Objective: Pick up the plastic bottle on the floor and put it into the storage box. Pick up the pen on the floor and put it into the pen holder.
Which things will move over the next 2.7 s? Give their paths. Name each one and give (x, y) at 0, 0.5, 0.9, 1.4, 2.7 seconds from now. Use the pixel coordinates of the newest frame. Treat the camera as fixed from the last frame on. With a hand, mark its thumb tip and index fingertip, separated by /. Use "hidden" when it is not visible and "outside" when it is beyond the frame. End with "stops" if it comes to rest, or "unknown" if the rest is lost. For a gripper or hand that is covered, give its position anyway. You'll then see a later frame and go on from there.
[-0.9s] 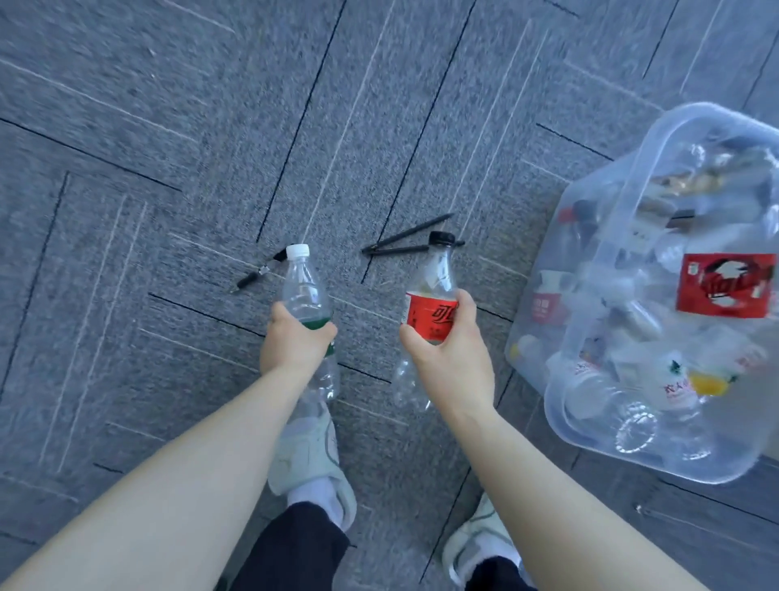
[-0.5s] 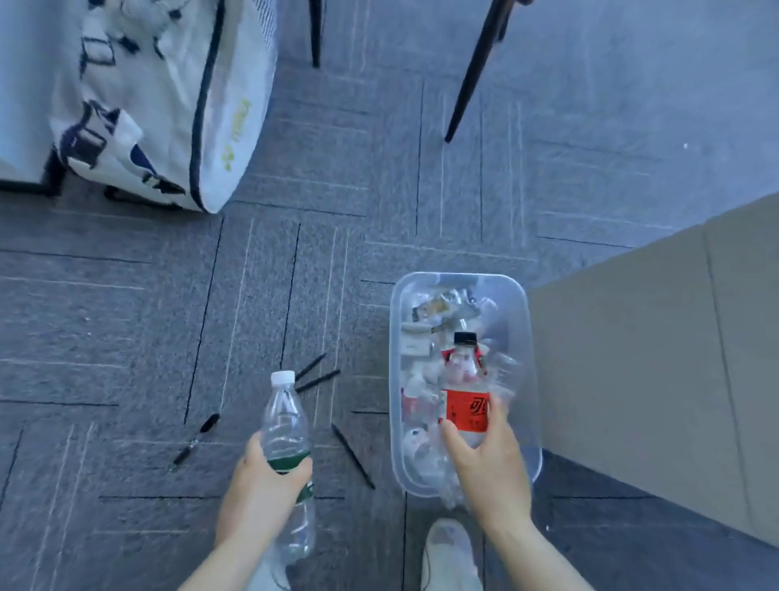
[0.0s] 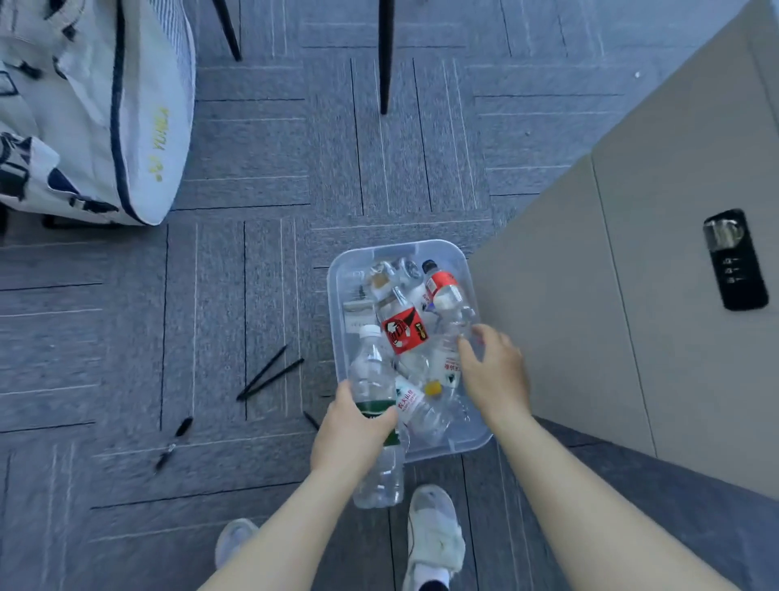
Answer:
clear bottle with green label and white cap: (376, 414) (388, 368) stops
pair of black pens: (268, 375) (268, 375) (268, 375) (275, 369) (90, 448)
single black pen: (314, 423) (314, 423) (314, 423) (316, 426) (165, 422)
left hand: (398, 404)/(352, 376) (357, 365)/(357, 368) (247, 444)/(249, 437) (263, 389)/(247, 371) (87, 459)/(106, 474)
right hand: (464, 340)/(471, 328) (449, 445)/(439, 434) (297, 447)/(296, 437) (312, 425)/(319, 414) (166, 430)/(169, 433)

